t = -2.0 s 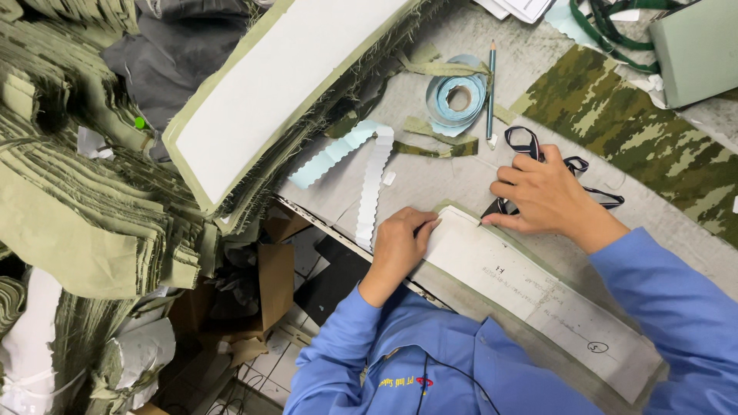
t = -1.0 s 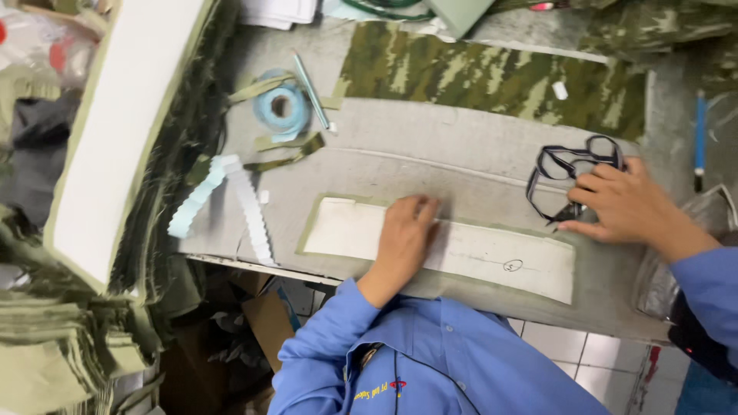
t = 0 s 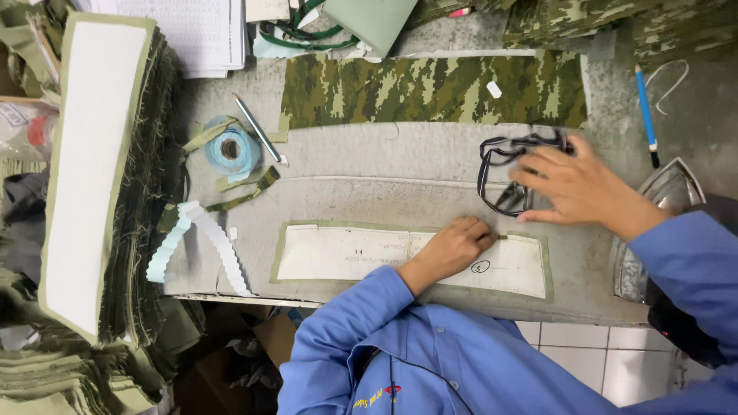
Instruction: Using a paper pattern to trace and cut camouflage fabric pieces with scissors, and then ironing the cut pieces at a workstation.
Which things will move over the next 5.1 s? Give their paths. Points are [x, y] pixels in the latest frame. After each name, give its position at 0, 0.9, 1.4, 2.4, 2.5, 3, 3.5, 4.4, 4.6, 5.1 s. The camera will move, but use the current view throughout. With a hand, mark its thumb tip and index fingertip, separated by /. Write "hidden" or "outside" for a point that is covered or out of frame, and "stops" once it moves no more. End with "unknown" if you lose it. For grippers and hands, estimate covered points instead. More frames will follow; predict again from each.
black thread snips with striped lanyard: [515, 194] [539, 153] stops
steam iron: [666, 231] [544, 284] [442, 255] [337, 241] [351, 247] [571, 279] [682, 255] stops
paper pattern: [413, 256] [392, 249] [383, 257] [325, 269] [327, 273] [406, 263] [422, 269] [385, 271] [375, 268] [360, 276]
camouflage fabric piece with white backing: [413, 258] [392, 251] [383, 259] [326, 276] [328, 280] [407, 265] [420, 265] [412, 282] stops
left hand: [489, 248]/[494, 242] [472, 251]/[475, 244] [363, 253]/[377, 237] [291, 260]/[287, 240] [304, 270]/[297, 235] [318, 258]/[311, 251] [295, 259]/[296, 258] [253, 251]/[268, 251] [242, 252]/[263, 250] [274, 283]/[245, 242]
right hand: [520, 227]/[514, 180] [557, 297]/[580, 273] [441, 275]/[456, 245] [327, 267]/[344, 239] [337, 273]/[356, 246] [604, 269]/[631, 259] [575, 228]/[599, 199] [396, 240]/[397, 228] [385, 229]/[394, 227] [333, 289]/[300, 277]

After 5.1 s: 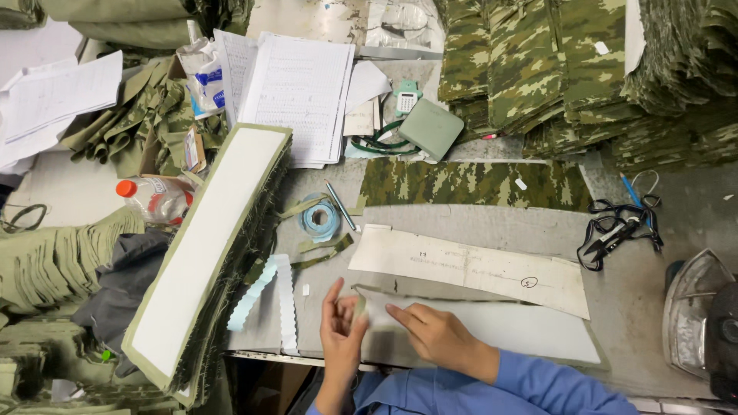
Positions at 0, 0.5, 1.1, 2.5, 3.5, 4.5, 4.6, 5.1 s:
camouflage fabric piece with white backing: [484, 326] [554, 243] [480, 188] stops
teal pencil: [340, 206] [340, 206] [340, 206] [340, 206] [450, 138] [447, 191] [446, 192] [465, 183]
light blue scalloped label strip: [278, 264] [278, 264] [278, 264] [295, 269] [283, 262] [287, 264] [287, 262] [264, 274]
left hand: [367, 320]/[341, 287] [419, 256]/[428, 247] [406, 200]/[406, 180] [308, 282]/[307, 270] [293, 277]/[292, 272] [295, 276]/[293, 272] [295, 275]/[293, 272] [249, 288]/[237, 280]
right hand: [414, 333]/[391, 314] [671, 242]/[737, 257] [562, 220]/[568, 208] [373, 204]/[374, 205] [428, 157]/[434, 153] [423, 192]/[429, 193] [423, 191]/[429, 193] [438, 198]/[442, 193]

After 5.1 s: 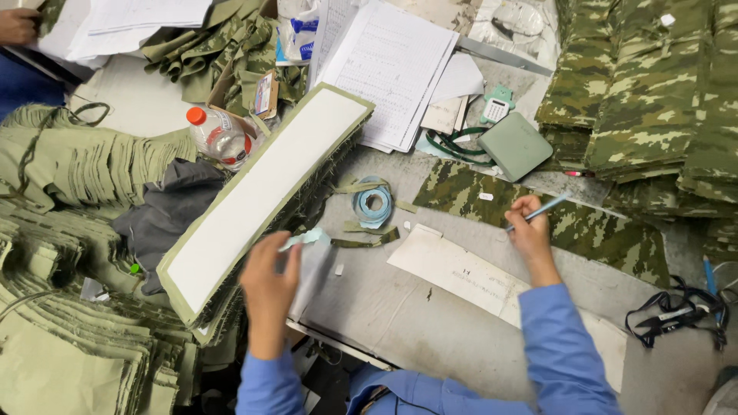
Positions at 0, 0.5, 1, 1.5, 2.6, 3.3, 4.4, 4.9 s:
black thread snips with striped lanyard: [668, 318] [668, 318] [668, 318] [668, 318] [668, 318] [666, 319] [486, 288] [453, 279]
paper pattern: [503, 296] [503, 296] [503, 296] [503, 296] [492, 356] [501, 362] stops
camouflage fabric piece with white backing: [265, 196] [284, 176] [477, 302] [500, 351] [508, 365] stops
teal pencil: [539, 211] [554, 227] stops
left hand: [301, 252]/[292, 240] [249, 233]/[210, 227] outside [419, 292]/[415, 283] [407, 315]/[398, 308] [399, 318]/[397, 312] [420, 325]/[428, 314] [418, 323]/[426, 314]
right hand: [508, 218]/[515, 215] [540, 322]/[546, 315] outside/[587, 392] [612, 380]/[624, 376] outside [708, 312]/[687, 288] [474, 301]/[490, 287] [443, 298]/[457, 275]

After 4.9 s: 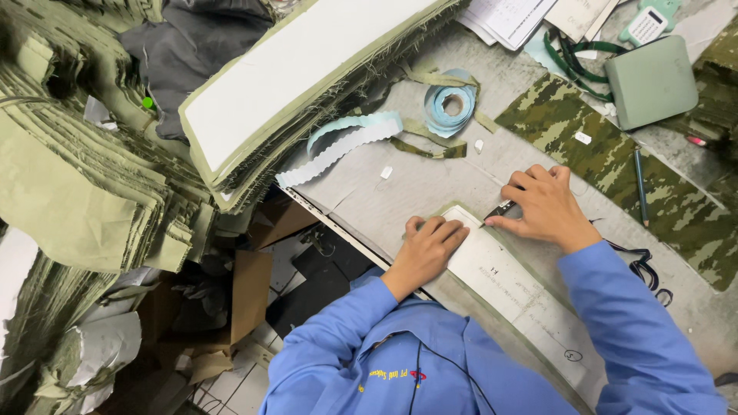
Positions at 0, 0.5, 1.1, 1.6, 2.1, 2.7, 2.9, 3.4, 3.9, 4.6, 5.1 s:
black thread snips with striped lanyard: [503, 210] [536, 219] [616, 329] [612, 332] [684, 323] [695, 327] stops
steam iron: outside outside outside outside outside [609, 402] [601, 389] [554, 308] [541, 287] [576, 373] outside
paper pattern: [525, 304] [537, 314] [530, 306] [531, 308] [525, 308] [510, 296] [517, 294] [505, 292] [493, 278] [527, 303] [542, 316]
camouflage fabric piece with white backing: [525, 307] [529, 310] [494, 296] [493, 300] [493, 300] [487, 290] [494, 288] [492, 291] [485, 280] [523, 304] [540, 318]
left hand: [455, 245]/[466, 238] [456, 246]/[467, 239] [576, 326]/[590, 323] [595, 338]/[590, 340] [586, 346]/[594, 344] [569, 344]/[583, 343] [567, 333]/[576, 329] [483, 258]/[497, 260] [473, 241]/[473, 238] [479, 256]/[471, 239] [498, 268]/[517, 254]
right hand: [488, 227]/[511, 207] [524, 240]/[548, 217] [605, 349]/[626, 329] [602, 349]/[625, 330] [676, 359]/[692, 322] outside/[670, 414] outside/[659, 399] [568, 328]/[581, 304] [546, 308]/[561, 283] [616, 368]/[605, 354] outside

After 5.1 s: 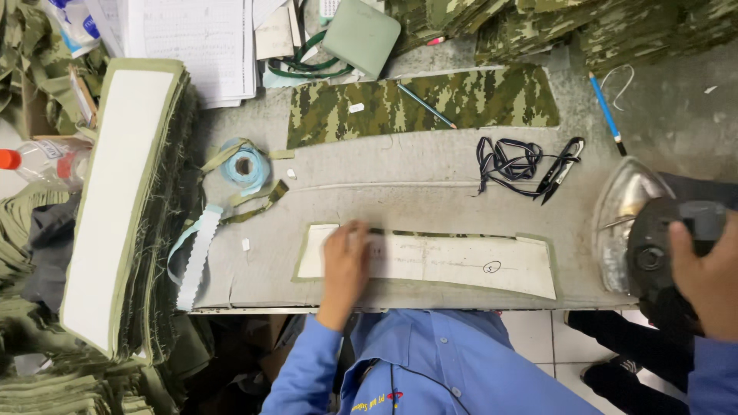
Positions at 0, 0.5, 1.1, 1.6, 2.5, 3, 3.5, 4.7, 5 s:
steam iron: [652, 242] [526, 269] [659, 236] [652, 223] stops
paper pattern: [424, 259] [411, 253] [423, 260] [416, 258] [413, 177] [424, 186] stops
camouflage fabric piece with white backing: [424, 262] [411, 256] [423, 262] [415, 262] [408, 258] [426, 187] [451, 121] [423, 107] [423, 107]
teal pencil: [427, 106] [427, 106] [427, 106] [416, 100] [402, 155] [516, 215] hidden [280, 230] [340, 131]
light blue scalloped label strip: [201, 236] [201, 236] [201, 236] [201, 236] [201, 236] [201, 236] [201, 236] [237, 238] [181, 193]
left hand: [367, 250]/[367, 230] [466, 258]/[468, 252] [472, 265]/[471, 258] [308, 261]/[301, 261] [319, 263]/[295, 250] [379, 236]/[384, 229] [343, 123]/[334, 125] [251, 257]/[248, 251] [151, 213]/[124, 201]
right hand: [680, 233]/[706, 220] [537, 278]/[559, 265] [700, 222]/[733, 235] [425, 132]/[430, 106] [397, 171]/[396, 168] [447, 200]/[480, 192] [604, 125]/[615, 153] [254, 247]/[249, 246] [347, 129]/[344, 124]

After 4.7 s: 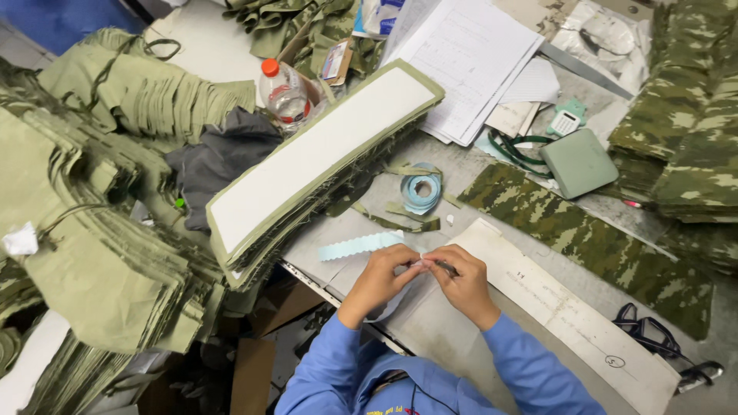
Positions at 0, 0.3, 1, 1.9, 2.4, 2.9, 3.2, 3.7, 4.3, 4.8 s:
paper pattern: [556, 311] [556, 311] [556, 311] [556, 311] [556, 311] [556, 311] [567, 325] [502, 363] [504, 365] [513, 370]
camouflage fabric piece with white backing: [323, 156] [323, 156] [323, 156] [327, 156] [515, 288] [515, 365] [517, 372] stops
teal pencil: [441, 266] [515, 220] [565, 227] [596, 238] [555, 277] stops
light blue scalloped label strip: [381, 242] [375, 181] [386, 189] stops
left hand: [425, 275]/[426, 269] [387, 191]/[380, 171] [272, 203]/[243, 194] [285, 199]/[249, 187] [487, 395]/[475, 384] [455, 270]/[455, 247] [476, 249]/[473, 248] [409, 310]/[403, 304] stops
right hand: [426, 267]/[425, 264] [536, 226]/[534, 220] [537, 216]/[545, 224] [559, 224]/[566, 226] outside/[521, 342] [632, 414]/[661, 414] outside outside outside [699, 395]/[692, 376]

